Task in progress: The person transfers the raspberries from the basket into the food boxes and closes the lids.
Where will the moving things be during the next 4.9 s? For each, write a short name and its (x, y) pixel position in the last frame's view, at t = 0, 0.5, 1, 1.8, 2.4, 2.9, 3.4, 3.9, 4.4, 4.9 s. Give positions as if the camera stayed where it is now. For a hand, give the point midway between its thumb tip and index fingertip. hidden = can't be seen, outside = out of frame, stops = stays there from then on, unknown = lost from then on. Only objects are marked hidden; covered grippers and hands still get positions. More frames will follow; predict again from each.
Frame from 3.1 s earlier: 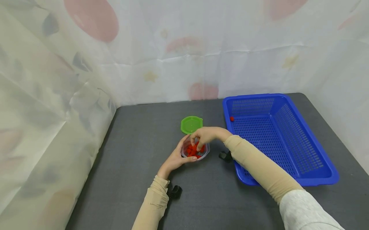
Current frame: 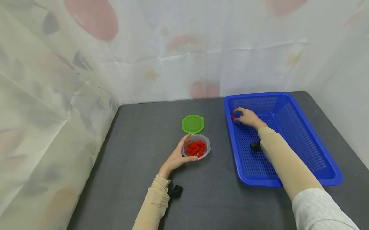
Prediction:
red raspberry: (233, 118) (233, 118) (233, 119) (236, 113) (226, 110) (206, 120) (191, 131) (188, 139) (190, 144) (193, 146)
right hand: (231, 116) (231, 119) (230, 121) (232, 116) (222, 113) (202, 123) (188, 133) (184, 141) (187, 147) (188, 148)

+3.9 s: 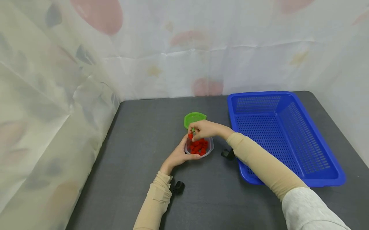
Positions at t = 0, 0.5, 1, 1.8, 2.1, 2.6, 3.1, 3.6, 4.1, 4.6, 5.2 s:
red raspberry: (191, 136) (193, 142) (195, 143) hidden hidden hidden hidden hidden hidden hidden hidden
left hand: (192, 143) (192, 143) (189, 142) (188, 143) (188, 142) (178, 117) (179, 119) (180, 119) (181, 116) (177, 117) (176, 128)
right hand: (187, 138) (190, 144) (191, 146) (193, 117) (199, 108) (204, 109) (205, 120) (203, 119) (204, 114) (202, 113) (200, 121)

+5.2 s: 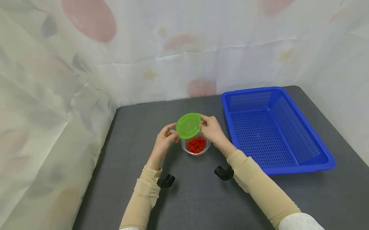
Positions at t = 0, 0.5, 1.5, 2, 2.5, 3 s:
green plastic lid: (189, 125) (191, 132) (195, 140) (197, 140) (196, 136) (196, 135)
left hand: (174, 128) (174, 134) (179, 140) (181, 140) (180, 136) (179, 135)
right hand: (196, 120) (198, 130) (203, 139) (203, 138) (203, 134) (203, 133)

